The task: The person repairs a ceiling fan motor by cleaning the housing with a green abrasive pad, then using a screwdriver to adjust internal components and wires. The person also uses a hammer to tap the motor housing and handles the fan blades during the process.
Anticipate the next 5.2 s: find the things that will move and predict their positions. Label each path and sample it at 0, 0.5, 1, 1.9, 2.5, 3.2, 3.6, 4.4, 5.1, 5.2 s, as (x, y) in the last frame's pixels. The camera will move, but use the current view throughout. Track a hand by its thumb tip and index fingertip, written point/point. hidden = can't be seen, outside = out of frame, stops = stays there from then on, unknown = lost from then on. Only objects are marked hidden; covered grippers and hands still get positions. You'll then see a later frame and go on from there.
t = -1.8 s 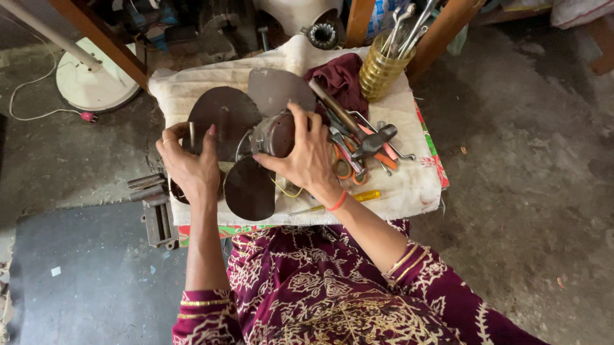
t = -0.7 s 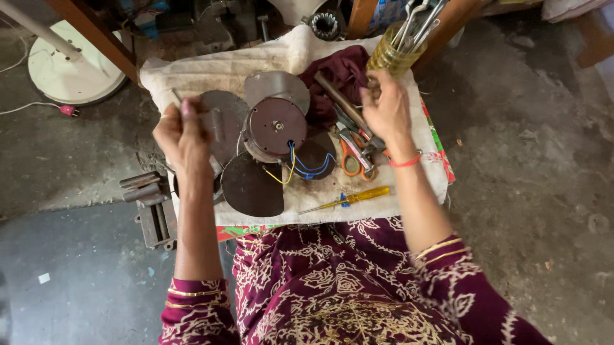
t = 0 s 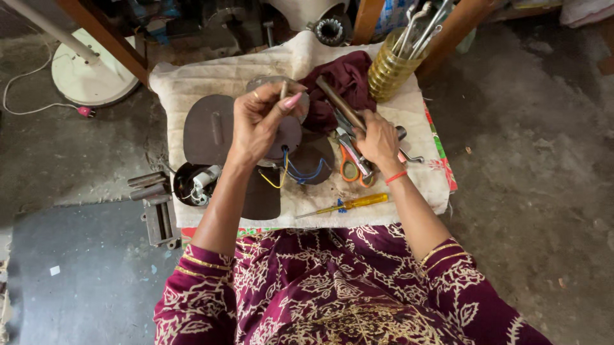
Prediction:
thin metal punch rod: (283, 94) (280, 93) (283, 97) (285, 103) (279, 104) (280, 95) (275, 82) (312, 134) (375, 120) (375, 120)
hammer with wooden handle: (350, 112) (344, 115) (345, 108) (362, 60) (372, 62) (535, 16) (406, 58) (372, 140) stops
round dark housing cup with capacitor: (197, 184) (197, 184) (197, 184) (197, 184) (197, 184) (197, 184) (197, 184) (197, 184) (184, 171) (187, 174)
left hand: (293, 99)/(298, 93) (287, 105)/(293, 99) (289, 108)/(294, 104) (291, 112)/(296, 108) (288, 109)/(294, 106) (287, 102)/(292, 100) (283, 92)/(290, 91) (325, 137)/(324, 134) (184, 154)/(165, 146) (180, 160)/(167, 150)
right hand: (356, 130)/(359, 115) (353, 137)/(345, 128) (360, 141)/(355, 141) (370, 64)/(386, 42) (382, 52)/(413, 51) (447, 23)/(469, 3) (389, 63)/(412, 40) (307, 101)/(296, 104) (338, 117)/(346, 108) (339, 112)/(350, 104)

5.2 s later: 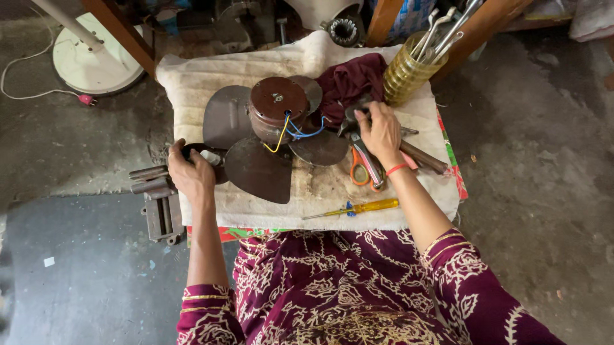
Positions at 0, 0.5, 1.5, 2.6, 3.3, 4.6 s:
round dark housing cup with capacitor: (202, 164) (203, 169) (206, 185) (206, 177) stops
green abrasive pad: hidden hidden hidden hidden (215, 144) (330, 156)
left hand: (192, 151)/(180, 139) (186, 167)/(179, 148) (177, 192)/(143, 173) (218, 153)/(204, 132) (210, 156)/(207, 161) (314, 97)/(298, 87)
right hand: (355, 112)/(366, 104) (305, 163)/(309, 127) (356, 128)/(355, 123) (353, 137)/(355, 130) (353, 130)/(354, 126) (330, 158)/(328, 153)

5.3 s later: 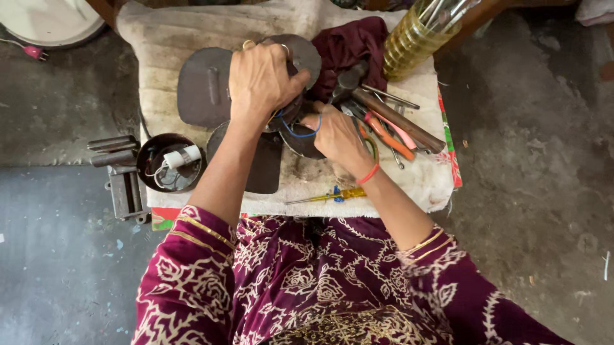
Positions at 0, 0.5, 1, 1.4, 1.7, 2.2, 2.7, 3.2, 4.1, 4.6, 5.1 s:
green abrasive pad: (304, 131) (293, 125) (294, 126) (290, 127) (311, 150) (309, 151) (305, 150) (296, 158) (281, 134) (295, 132) (310, 129)
right hand: (315, 128)/(302, 122) (314, 144)/(293, 135) (313, 146)/(292, 133) (306, 145)/(288, 132) (329, 165)/(309, 153) (329, 167)/(308, 155) (325, 167)/(303, 152) (321, 167)/(298, 154) (308, 146)/(288, 130) (294, 139)/(301, 116) (296, 132)/(308, 111)

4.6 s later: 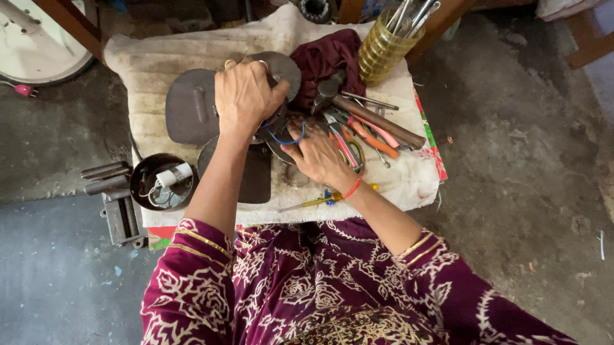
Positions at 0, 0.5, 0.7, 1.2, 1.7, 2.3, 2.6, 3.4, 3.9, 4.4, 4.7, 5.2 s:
green abrasive pad: (284, 141) (297, 138) (303, 137) (312, 136) (311, 126) (297, 125) hidden hidden hidden hidden (268, 157) (269, 150)
left hand: (285, 82)/(262, 76) (283, 81)/(261, 78) (283, 81)/(261, 73) (305, 109)/(266, 66) (293, 137)/(279, 68) (269, 113)/(248, 65) (270, 110)/(245, 63) (270, 109)/(248, 65) stops
right hand: (284, 148)/(289, 126) (284, 142)/(294, 121) (293, 168)/(310, 131) (292, 157)/(319, 128) (290, 152)/(315, 127) (282, 149)/(298, 125) (283, 128)/(285, 120) (280, 150)/(277, 132) (277, 184)/(271, 142) (295, 173)/(268, 155) (302, 177)/(271, 167) (272, 172)/(256, 158)

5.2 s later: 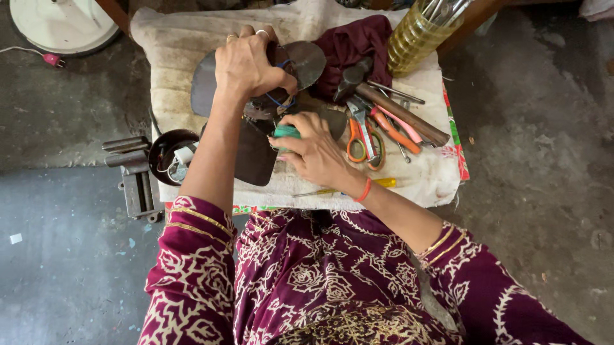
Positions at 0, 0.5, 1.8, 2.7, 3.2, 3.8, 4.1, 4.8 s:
green abrasive pad: (286, 134) (298, 148) (281, 137) stops
right hand: (287, 157)/(273, 141) (315, 173)/(293, 158) (291, 157)/(272, 147) (288, 159)/(270, 147) (287, 155)/(269, 147) (287, 156)/(270, 148) (282, 155)/(268, 149) (279, 154)/(268, 148)

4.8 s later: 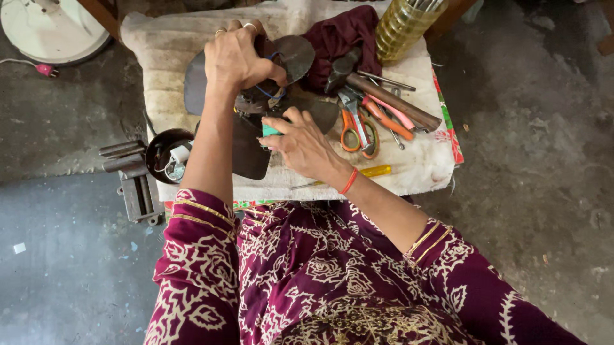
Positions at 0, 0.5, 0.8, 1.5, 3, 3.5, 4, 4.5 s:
brown fan motor with blades: (256, 81) (257, 80) (258, 79) (257, 77) (263, 88) (268, 85) (273, 78) (266, 79)
green abrasive pad: (272, 128) (273, 129) (274, 128) (273, 123) (353, 109) stops
left hand: (280, 80)/(260, 40) (281, 79)/(260, 36) (281, 77)/(261, 39) (282, 78)/(261, 38) (288, 83)/(267, 39) (293, 95)/(273, 43) (300, 96)/(279, 39) (291, 88)/(272, 41)
right hand: (274, 148)/(262, 142) (275, 148)/(265, 142) (275, 147)/(265, 142) (272, 140)/(262, 135) (377, 221)/(379, 219) (360, 187)/(364, 189) (355, 185)/(360, 188) (352, 184)/(359, 188)

